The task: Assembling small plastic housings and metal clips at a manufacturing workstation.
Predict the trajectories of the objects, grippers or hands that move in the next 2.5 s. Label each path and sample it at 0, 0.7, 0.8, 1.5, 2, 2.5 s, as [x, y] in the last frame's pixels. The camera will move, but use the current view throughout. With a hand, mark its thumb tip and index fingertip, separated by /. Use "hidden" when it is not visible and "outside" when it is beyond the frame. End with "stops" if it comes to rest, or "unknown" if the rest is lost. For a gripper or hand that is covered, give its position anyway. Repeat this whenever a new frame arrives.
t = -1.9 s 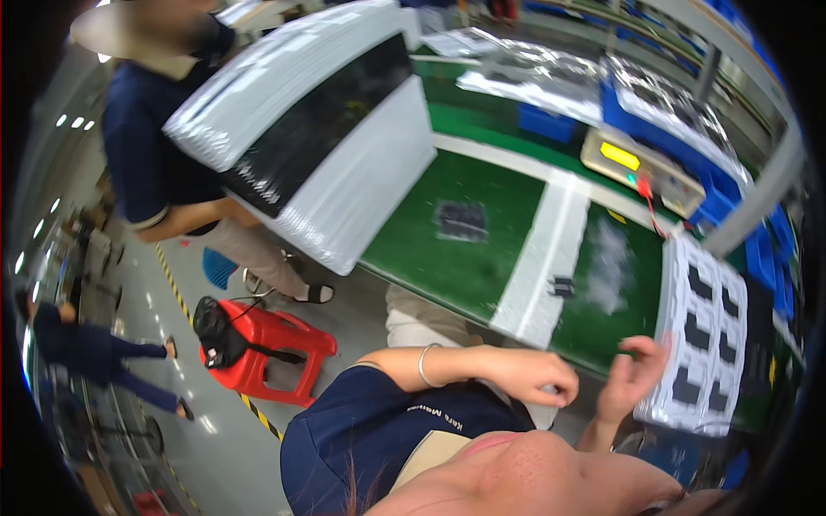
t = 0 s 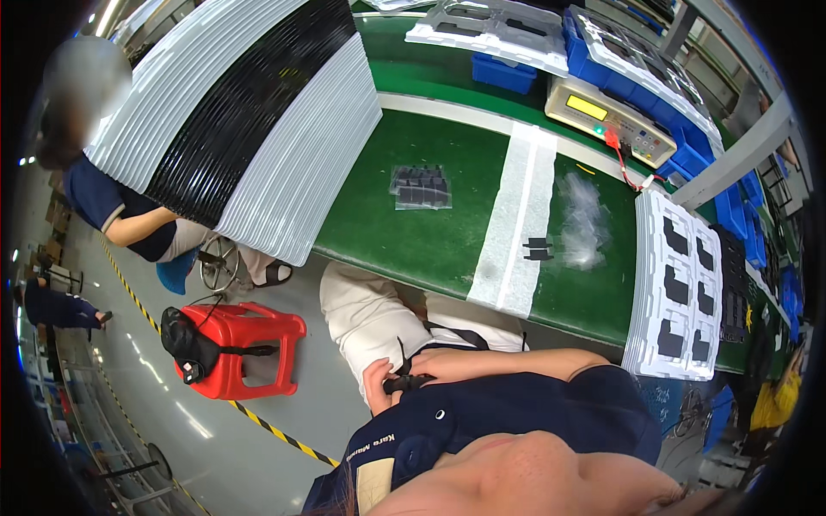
left hand: [403, 381]/[391, 365] [418, 384]/[410, 382] [418, 383]/[408, 382] [412, 385]/[400, 378] [455, 364]/[467, 355] [447, 366]/[458, 342]
right hand: [419, 387]/[415, 379] [416, 376]/[418, 370] [426, 382]/[418, 371] [496, 361]/[489, 351] [483, 385]/[479, 363] [463, 379]/[465, 365]

